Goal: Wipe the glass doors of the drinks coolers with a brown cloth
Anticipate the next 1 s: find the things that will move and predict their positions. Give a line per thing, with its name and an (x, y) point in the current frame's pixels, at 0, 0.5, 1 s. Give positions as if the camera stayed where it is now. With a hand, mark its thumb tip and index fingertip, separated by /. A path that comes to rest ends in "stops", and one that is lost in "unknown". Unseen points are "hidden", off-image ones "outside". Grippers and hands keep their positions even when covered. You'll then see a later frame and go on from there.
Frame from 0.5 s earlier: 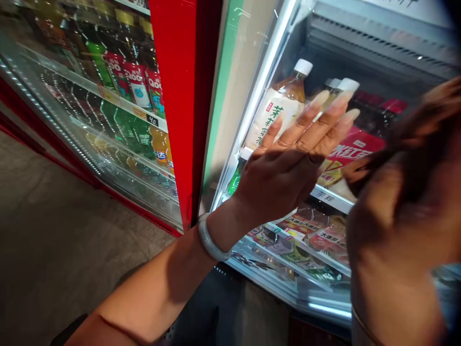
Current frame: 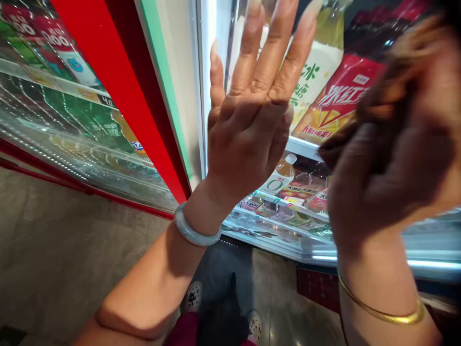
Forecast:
brown cloth: hidden (393, 135) outside
left hand: (286, 91)/(310, 20) (262, 153)/(275, 103) (259, 163)/(275, 117)

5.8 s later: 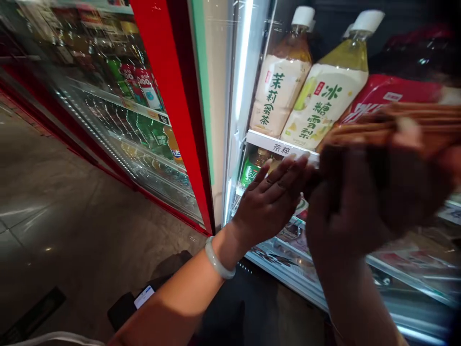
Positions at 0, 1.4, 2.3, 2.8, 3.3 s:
brown cloth: hidden (218, 136) (218, 183) (206, 188) (135, 236)
glass door of the white tea cooler: (339, 183) (339, 183) (339, 183) (314, 179) (308, 253)
left hand: (292, 198)/(314, 173) (209, 190)/(212, 170) (213, 183)/(220, 179) (200, 197)/(210, 187) (171, 241)/(183, 228)

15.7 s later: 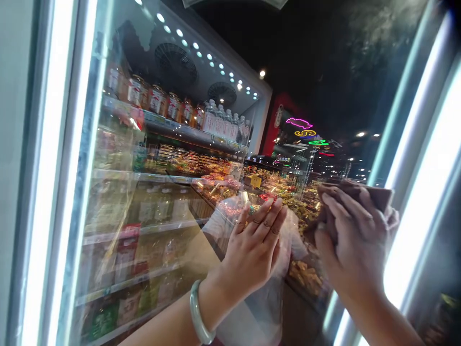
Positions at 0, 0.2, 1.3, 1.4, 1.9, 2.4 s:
brown cloth: (357, 207) (320, 224) (375, 79) (346, 84) (320, 74) (266, 90)
left hand: (278, 241)/(287, 212) (277, 226)/(286, 196) (287, 138)/(295, 106) (285, 122)/(293, 90) (264, 105)/(275, 76) (226, 117)/(234, 91)
right hand: (314, 231)/(316, 204) (296, 244)/(287, 219) (329, 108)/(327, 82) (305, 113)/(305, 88) (288, 98)/(283, 78) (237, 117)/(234, 86)

